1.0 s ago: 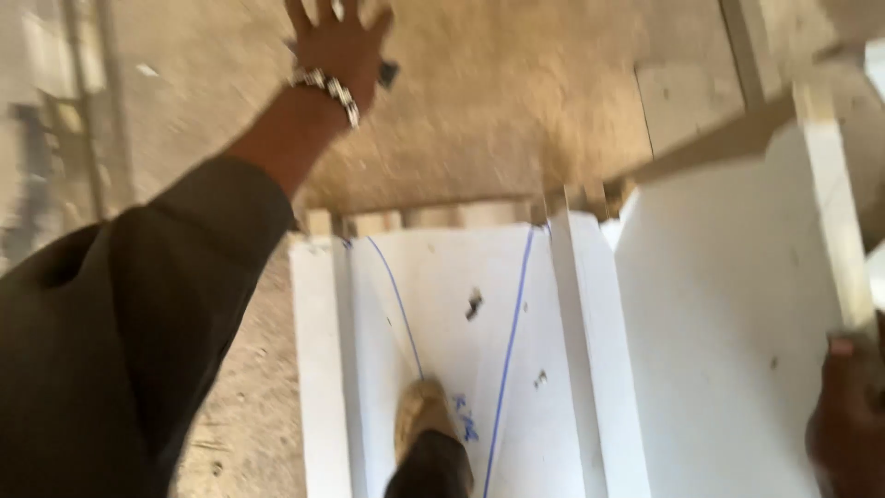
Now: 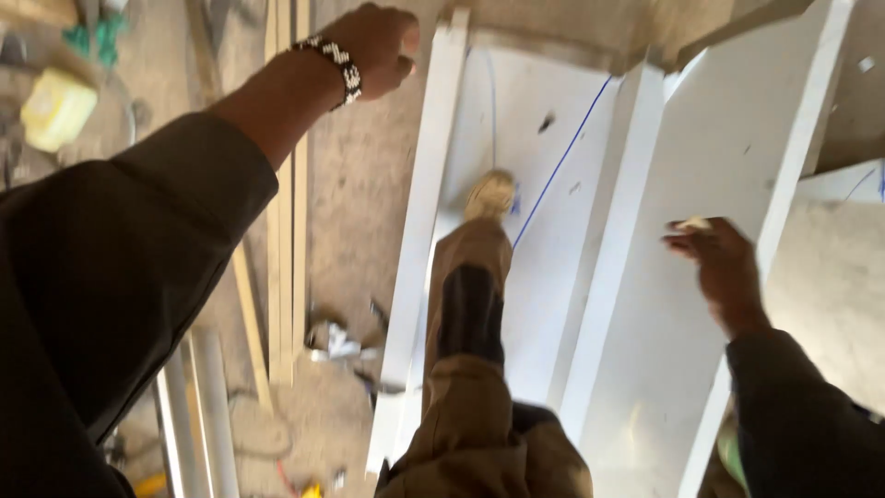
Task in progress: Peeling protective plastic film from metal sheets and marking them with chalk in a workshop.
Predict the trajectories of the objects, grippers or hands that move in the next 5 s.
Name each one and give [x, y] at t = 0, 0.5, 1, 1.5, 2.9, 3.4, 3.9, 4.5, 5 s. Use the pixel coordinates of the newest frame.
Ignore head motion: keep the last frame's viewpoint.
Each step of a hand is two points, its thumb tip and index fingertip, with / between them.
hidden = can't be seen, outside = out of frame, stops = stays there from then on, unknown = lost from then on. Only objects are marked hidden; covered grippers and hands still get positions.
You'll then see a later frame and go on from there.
blue-capped marker pen: hidden [375, 395] [375, 395] [375, 395] [354, 397] [316, 478] outside outside outside
yellow tape measure with red strap: [312, 491] [312, 491] [312, 491] [312, 491] [312, 491] [315, 497] outside outside outside
small pale piece of chalk: [696, 224] [519, 479] outside outside hidden hidden hidden hidden hidden
left hand: [408, 63]/[409, 44] [253, 348]/[258, 323] [141, 441]/[148, 412] outside/[181, 479] [358, 424]/[346, 418] outside outside outside outside
right hand: [682, 236]/[681, 232] [510, 489]/[506, 470] outside outside unknown

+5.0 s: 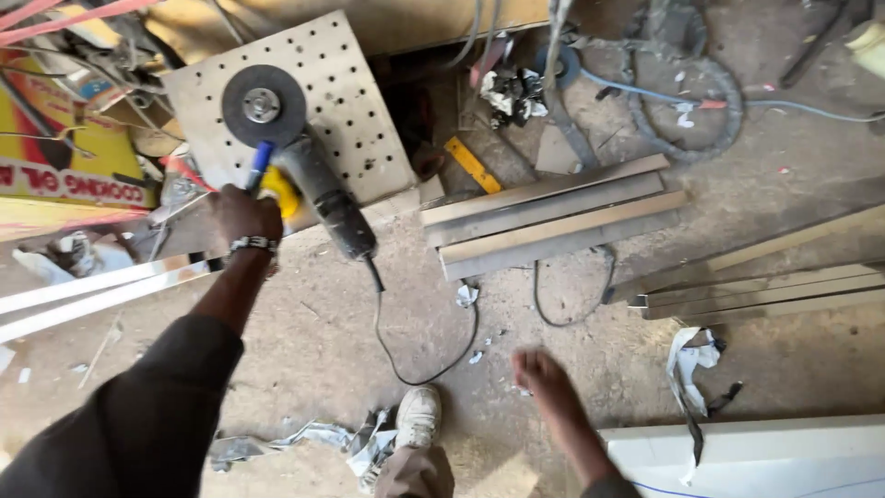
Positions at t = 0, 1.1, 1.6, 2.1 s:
left hand: [256, 209]/[236, 203] [612, 152]/[621, 145] [869, 37]/[865, 41] [871, 90]/[869, 87]
right hand: [509, 366]/[512, 382] [695, 319]/[696, 313] [787, 409]/[760, 410] [732, 337]/[719, 328]

